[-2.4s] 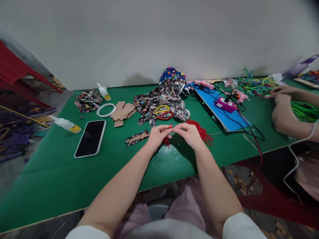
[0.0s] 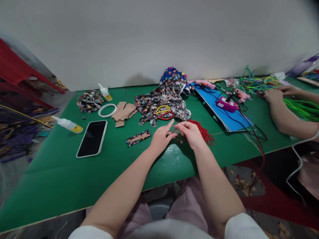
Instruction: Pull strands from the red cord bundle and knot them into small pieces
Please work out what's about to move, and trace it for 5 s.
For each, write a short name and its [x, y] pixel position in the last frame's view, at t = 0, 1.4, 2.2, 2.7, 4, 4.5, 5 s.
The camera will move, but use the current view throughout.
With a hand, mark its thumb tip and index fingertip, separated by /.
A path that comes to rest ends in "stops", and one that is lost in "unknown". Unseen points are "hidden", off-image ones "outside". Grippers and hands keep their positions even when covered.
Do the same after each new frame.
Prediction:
left hand: [176, 134]/[174, 120] [175, 127]/[173, 130] [174, 127]/[173, 130] [175, 129]/[175, 130] [175, 128]/[175, 130] [174, 127]/[173, 130] [173, 126]/[172, 128]
right hand: [177, 125]/[175, 127] [175, 125]/[174, 127] [179, 124]/[178, 124] [179, 124]/[177, 124] [180, 122]/[179, 123] [193, 116]/[193, 117] [211, 112]/[210, 113]

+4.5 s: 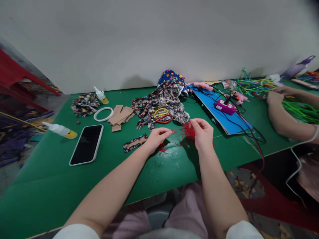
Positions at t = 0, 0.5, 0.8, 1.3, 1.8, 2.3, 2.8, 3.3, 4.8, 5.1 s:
thin red cord strand: [175, 131] [175, 130] [174, 130] [183, 121] [184, 122] [189, 126] [188, 125] [188, 126] [182, 128] [176, 125]
left hand: [173, 131]/[172, 134] [171, 130]/[170, 133] [170, 129]/[170, 131] [184, 118]/[184, 121] [185, 122]/[186, 125] [190, 127]/[190, 129] [190, 127]/[190, 131] [189, 126]/[189, 130] [182, 129]/[180, 132] [173, 128]/[172, 131]
right hand: [192, 120]/[192, 121] [210, 116]/[209, 117] [213, 112]/[212, 113] [186, 116]/[185, 117] [195, 110]/[192, 112] [190, 121]/[189, 119] [188, 123]/[187, 120] [189, 126]/[188, 120] [198, 110]/[199, 111] [199, 110]/[200, 110]

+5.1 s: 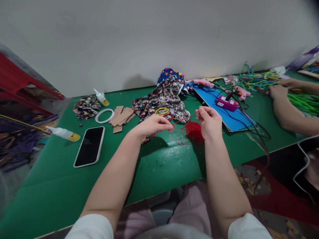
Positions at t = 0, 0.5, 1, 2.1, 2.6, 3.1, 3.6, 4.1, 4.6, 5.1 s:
thin red cord strand: [176, 125] [170, 122] [160, 129] [181, 116] [181, 117] [165, 112] [165, 113] [176, 112] [185, 114] [184, 115]
left hand: [174, 127]/[173, 130] [166, 124]/[166, 127] [159, 129]/[157, 131] [180, 114]/[180, 116] [180, 116]/[180, 117] [163, 103]/[163, 105] [166, 105]/[167, 108] [174, 109]/[174, 112] [184, 116]/[184, 118] [183, 114]/[183, 117]
right hand: [199, 108]/[200, 108] [196, 110]/[195, 109] [190, 113]/[191, 108] [184, 116]/[185, 114] [186, 115]/[187, 113] [172, 116]/[173, 115] [170, 119]/[168, 119] [179, 118]/[178, 115] [188, 114]/[187, 113] [193, 111]/[187, 109]

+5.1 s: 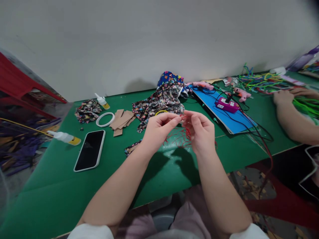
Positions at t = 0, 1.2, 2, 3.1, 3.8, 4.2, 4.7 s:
thin red cord strand: [182, 118] [182, 119] hidden [181, 121] [185, 128] [181, 121] [186, 123]
left hand: [181, 118]/[181, 120] [182, 119]/[181, 124] [192, 132]/[192, 140] [181, 120]/[180, 128] [185, 124]/[187, 132] [180, 117]/[181, 121] [185, 121]/[185, 125]
right hand: [192, 114]/[185, 112] [184, 121]/[187, 137] [183, 122]/[187, 136] [181, 122]/[181, 135] [194, 126]/[197, 130] [183, 126]/[185, 118] [192, 121]/[190, 119]

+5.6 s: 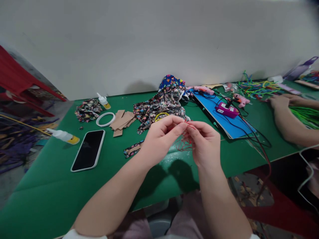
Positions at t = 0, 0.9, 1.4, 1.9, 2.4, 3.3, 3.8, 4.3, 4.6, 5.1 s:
left hand: [189, 124]/[188, 128] [186, 121]/[185, 127] [188, 122]/[184, 128] [191, 129]/[186, 130] [192, 129]/[184, 134] [187, 127]/[184, 127] [184, 120]/[183, 126] [186, 124]/[187, 128] [183, 122]/[184, 125] [183, 121]/[183, 124]
right hand: [187, 126]/[188, 124] [186, 125]/[186, 123] [186, 125]/[187, 125] [187, 125]/[188, 126] [187, 127]/[188, 128] [195, 123]/[193, 117] [185, 129]/[187, 122] [192, 125]/[192, 124] [194, 123]/[190, 114] [191, 124]/[193, 119]

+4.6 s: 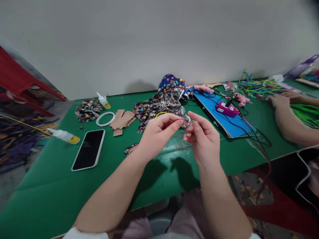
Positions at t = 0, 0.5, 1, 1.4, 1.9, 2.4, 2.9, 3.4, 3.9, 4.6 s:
left hand: [183, 121]/[184, 124] [182, 120]/[183, 123] [182, 119]/[183, 123] [182, 119]/[183, 123] [182, 120]/[183, 123] [183, 121]/[184, 124] [184, 121]/[184, 125] [182, 120]/[183, 123] [184, 121]/[184, 124] [188, 127]/[187, 128]
right hand: [194, 122]/[190, 114] [190, 123]/[192, 119] [189, 127]/[191, 120] [190, 124]/[190, 121] [185, 126]/[184, 119] [186, 124]/[186, 121] [186, 127]/[185, 117] [187, 131]/[187, 118] [188, 130]/[186, 118] [191, 121]/[185, 119]

